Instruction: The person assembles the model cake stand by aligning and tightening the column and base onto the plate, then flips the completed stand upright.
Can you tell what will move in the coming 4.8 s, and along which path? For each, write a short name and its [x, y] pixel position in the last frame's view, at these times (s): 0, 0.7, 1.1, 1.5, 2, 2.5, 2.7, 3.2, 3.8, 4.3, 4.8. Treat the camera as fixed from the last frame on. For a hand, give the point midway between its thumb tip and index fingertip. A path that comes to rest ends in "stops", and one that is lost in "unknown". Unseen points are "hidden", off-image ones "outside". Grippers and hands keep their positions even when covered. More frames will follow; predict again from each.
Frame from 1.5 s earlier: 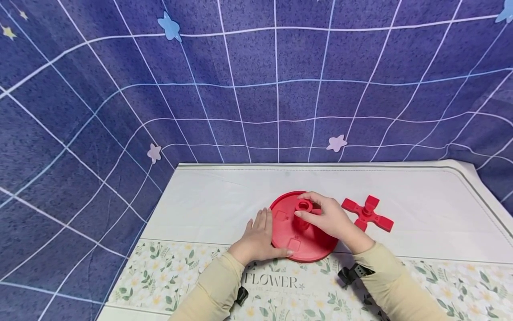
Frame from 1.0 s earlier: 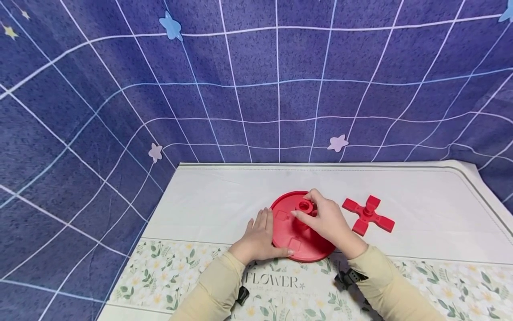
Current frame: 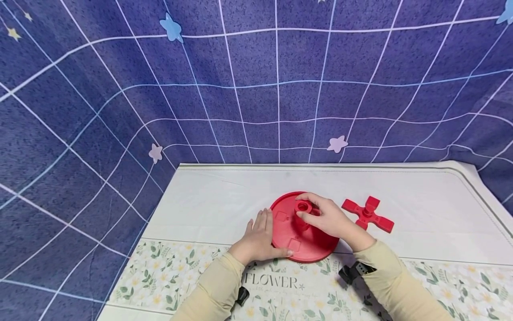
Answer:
right hand: [291, 208] [293, 209] [292, 204] [291, 207] [293, 209] [294, 207] [292, 207] [292, 208] [293, 207] [295, 208] [364, 200]

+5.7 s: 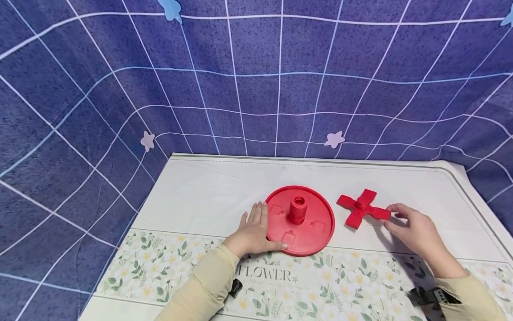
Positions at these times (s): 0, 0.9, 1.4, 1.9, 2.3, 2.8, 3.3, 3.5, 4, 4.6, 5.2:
red cross-shaped base: [362, 208] [359, 204] [331, 197] [310, 190] [303, 197] stops
right hand: [380, 218] [367, 194] [333, 185] [298, 190] [279, 204] [274, 209] [310, 185] [313, 192] [310, 211] [298, 214] [317, 196]

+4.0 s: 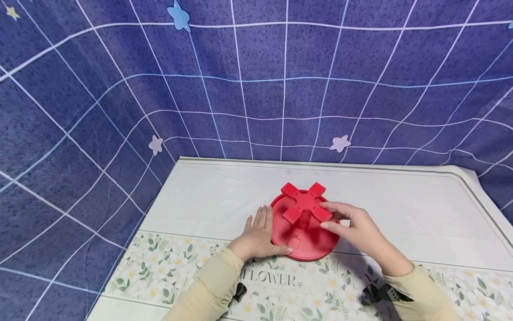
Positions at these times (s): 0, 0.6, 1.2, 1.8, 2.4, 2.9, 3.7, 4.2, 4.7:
right hand: [315, 215] [303, 218] [322, 200] [317, 216] [303, 224] [323, 199] [318, 217] [304, 223] [307, 219]

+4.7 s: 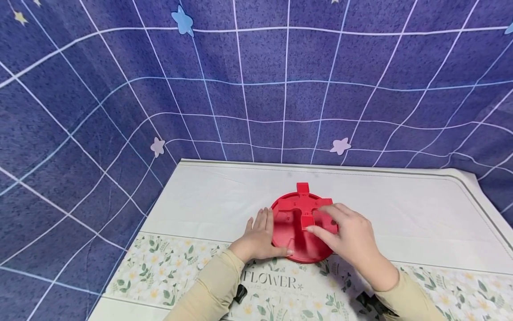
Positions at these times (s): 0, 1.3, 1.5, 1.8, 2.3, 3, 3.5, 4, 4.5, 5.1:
red threaded column: [298, 221] [298, 221] [298, 221] [298, 221] [298, 221] [298, 221] [298, 221] [304, 221] [304, 221] [308, 219]
right hand: [308, 220] [314, 219] [311, 220] [310, 223] [310, 227] [309, 224] [320, 221] [325, 230] [327, 230] [335, 229]

